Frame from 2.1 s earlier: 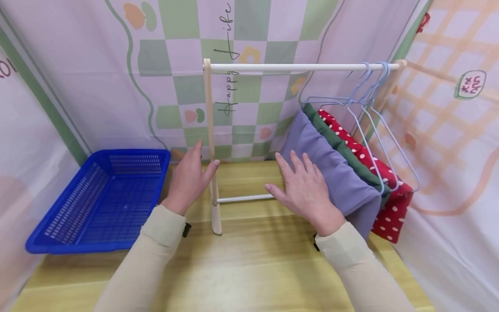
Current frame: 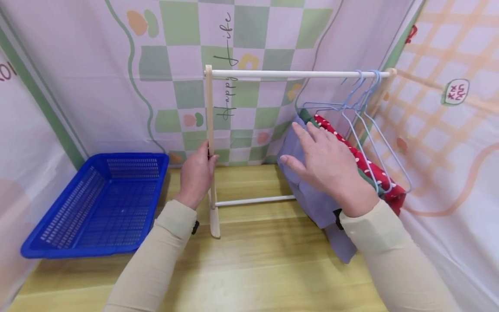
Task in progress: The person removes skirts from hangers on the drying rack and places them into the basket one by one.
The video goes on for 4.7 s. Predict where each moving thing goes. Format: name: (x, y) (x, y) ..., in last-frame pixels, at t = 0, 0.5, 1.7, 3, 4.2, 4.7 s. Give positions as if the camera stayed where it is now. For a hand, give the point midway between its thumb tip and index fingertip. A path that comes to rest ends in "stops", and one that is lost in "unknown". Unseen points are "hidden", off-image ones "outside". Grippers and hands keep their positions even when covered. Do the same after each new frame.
lavender skirt: (316, 195) (316, 195) (316, 195) (313, 178) (300, 185) (297, 184)
light blue wire hanger: (352, 132) (352, 132) (352, 132) (345, 133) (324, 134) (321, 134)
right hand: (299, 141) (312, 122) (361, 103) (346, 114) (327, 111) (324, 112)

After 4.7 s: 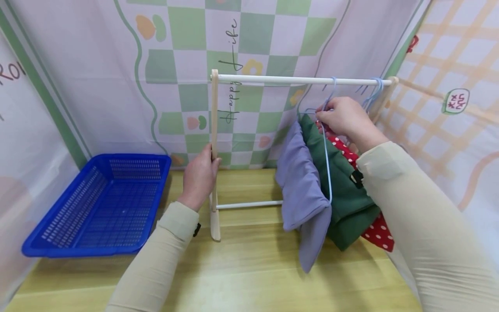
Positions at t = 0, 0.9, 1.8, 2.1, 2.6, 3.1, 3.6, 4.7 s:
lavender skirt: (303, 186) (298, 187) (291, 188) (289, 190) (285, 192) (281, 192) (277, 192) (267, 192)
light blue wire hanger: (324, 139) (318, 139) (310, 139) (307, 139) (304, 140) (299, 140) (294, 140) (282, 140)
right hand: (326, 117) (323, 118) (314, 117) (312, 118) (309, 119) (302, 118) (297, 118) (285, 116)

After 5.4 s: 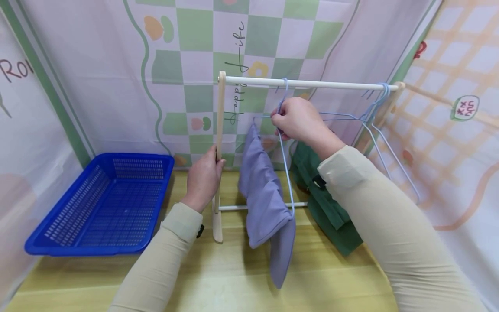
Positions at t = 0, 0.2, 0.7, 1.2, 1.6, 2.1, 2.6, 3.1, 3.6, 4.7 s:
lavender skirt: (266, 195) (264, 195) (260, 195) (255, 195) (252, 195) stops
light blue wire hanger: (281, 142) (279, 142) (273, 142) (268, 143) (266, 143) stops
left hand: (232, 153) (232, 154) (232, 153) (232, 154) (232, 153) (232, 152) (232, 152) (232, 152) (230, 153) (242, 184)
right hand: (284, 119) (282, 119) (276, 119) (270, 118) (267, 119) stops

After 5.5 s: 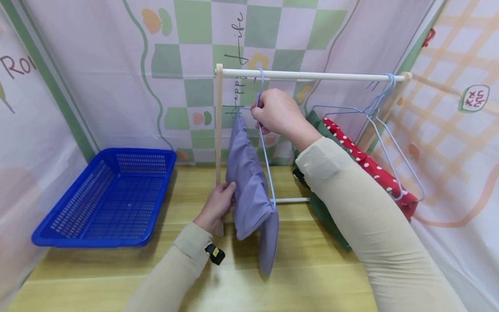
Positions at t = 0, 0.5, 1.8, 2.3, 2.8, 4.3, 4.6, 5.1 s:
lavender skirt: (251, 187) (251, 188) (250, 188) (251, 189) (253, 191) (264, 201) stops

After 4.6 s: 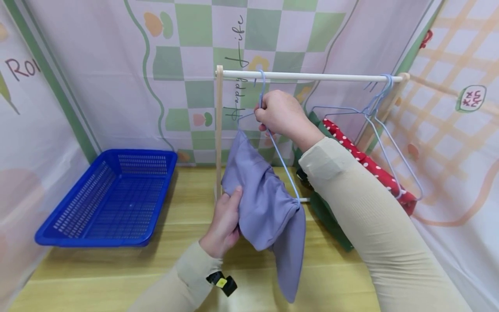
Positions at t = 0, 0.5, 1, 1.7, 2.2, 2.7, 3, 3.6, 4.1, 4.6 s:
lavender skirt: (265, 203) (265, 202) (261, 202) (256, 203) (255, 204) (253, 205) (252, 205) (246, 203) (237, 201) (227, 200)
left hand: (252, 187) (251, 184) (248, 177) (247, 176) (247, 176) (243, 175) (238, 173) (225, 168) (210, 166) (192, 162)

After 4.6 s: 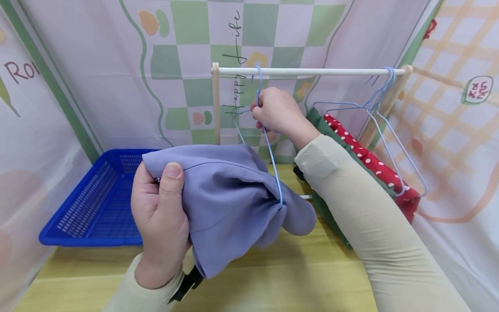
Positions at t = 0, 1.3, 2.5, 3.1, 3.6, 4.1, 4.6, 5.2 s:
lavender skirt: (224, 201) (193, 198) (191, 182) (187, 174) (172, 174) (156, 185) (143, 187) (152, 184)
light blue wire hanger: (267, 138) (264, 138) (262, 138) (272, 139) (275, 139) (278, 140) stops
left hand: (187, 163) (127, 160) (115, 131) (117, 118) (103, 122) (98, 124) (109, 123) (133, 120)

